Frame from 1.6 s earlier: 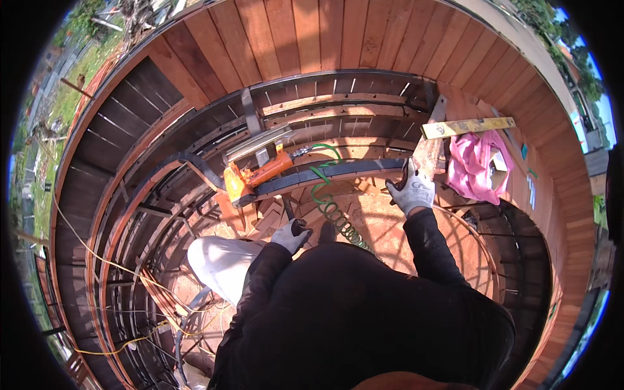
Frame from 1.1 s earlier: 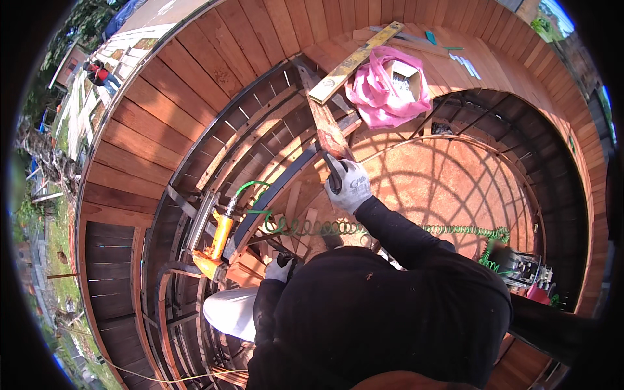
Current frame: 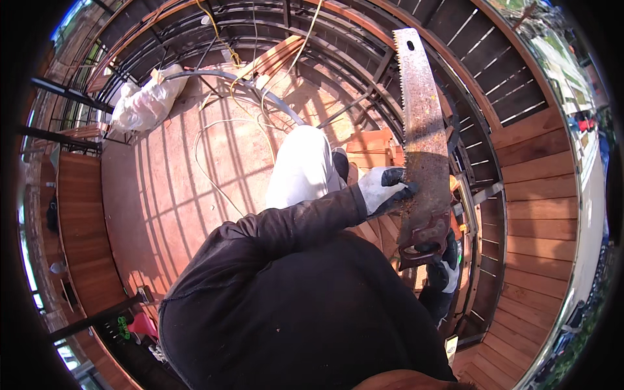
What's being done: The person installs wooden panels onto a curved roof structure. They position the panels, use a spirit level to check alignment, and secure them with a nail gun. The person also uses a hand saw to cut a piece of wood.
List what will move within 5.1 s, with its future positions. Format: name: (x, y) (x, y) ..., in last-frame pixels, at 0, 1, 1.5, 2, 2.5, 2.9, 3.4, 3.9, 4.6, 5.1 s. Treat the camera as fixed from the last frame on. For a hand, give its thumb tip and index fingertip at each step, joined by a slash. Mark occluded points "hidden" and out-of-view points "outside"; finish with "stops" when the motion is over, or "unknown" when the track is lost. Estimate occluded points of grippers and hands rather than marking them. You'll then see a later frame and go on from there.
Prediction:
rusty hand saw: (425, 151) (247, 124) (147, 157) (131, 220) (122, 307) (131, 348) (134, 367) (140, 376) (137, 380) (139, 381)
left hand: (405, 188)/(406, 190) (245, 155)/(251, 154) (144, 165)/(155, 173) (134, 228)/(138, 229) (119, 301)/(120, 302) (130, 342)/(132, 341) (134, 366)/(136, 365) (140, 376)/(143, 377) (136, 383)/(142, 385) (139, 385)/(144, 387)
right hand: (438, 257)/(445, 229) (322, 148)/(319, 152) (182, 144)/(191, 146) (141, 182)/(146, 180) (110, 272)/(112, 271) (125, 300)/(125, 300) (120, 281)/(121, 278) (124, 307)/(125, 304) (124, 326)/(125, 323) (132, 337)/(133, 334)

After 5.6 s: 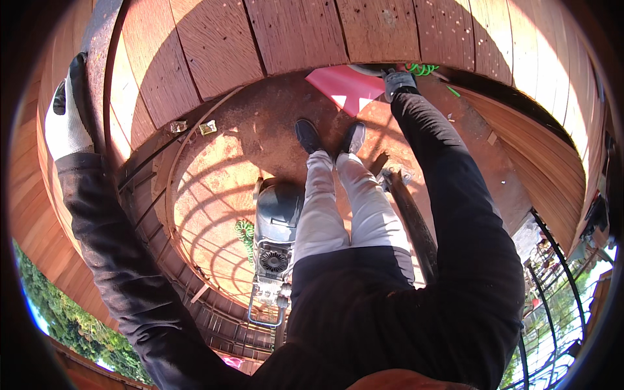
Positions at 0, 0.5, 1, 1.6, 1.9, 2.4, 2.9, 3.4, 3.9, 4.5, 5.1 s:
rusty hand saw: (99, 68) (95, 65) (114, 38) (124, 42) hidden (572, 266) (554, 276) (550, 278) (548, 282) (547, 284) (542, 291)
left hand: (70, 75)/(76, 66) (69, 74)/(75, 65) (87, 62)/(86, 76) (94, 32)/(103, 40) unknown
right hand: (388, 86)/(384, 70) (407, 86)/(422, 73) (390, 127)/(394, 116) (444, 189)/(438, 191) (442, 189)/(440, 186) (497, 225)/(492, 223) (538, 264)/(536, 261) (536, 279)/(535, 274) (535, 286)/(535, 282) (538, 286)/(538, 283) (532, 291)/(532, 290)

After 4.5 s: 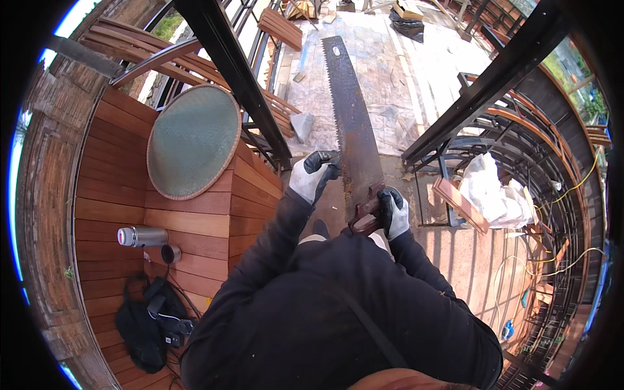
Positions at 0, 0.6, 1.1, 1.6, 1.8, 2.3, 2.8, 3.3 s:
rusty hand saw: (355, 136) (372, 21) outside outside outside outside outside outside
left hand: (330, 163)/(337, 157) (366, 16)/(367, 18) outside outside outside outside outside outside
right hand: (384, 192)/(378, 193) (402, 64)/(399, 63) (395, 14)/(393, 12) outside/(406, 1) outside outside outside outside

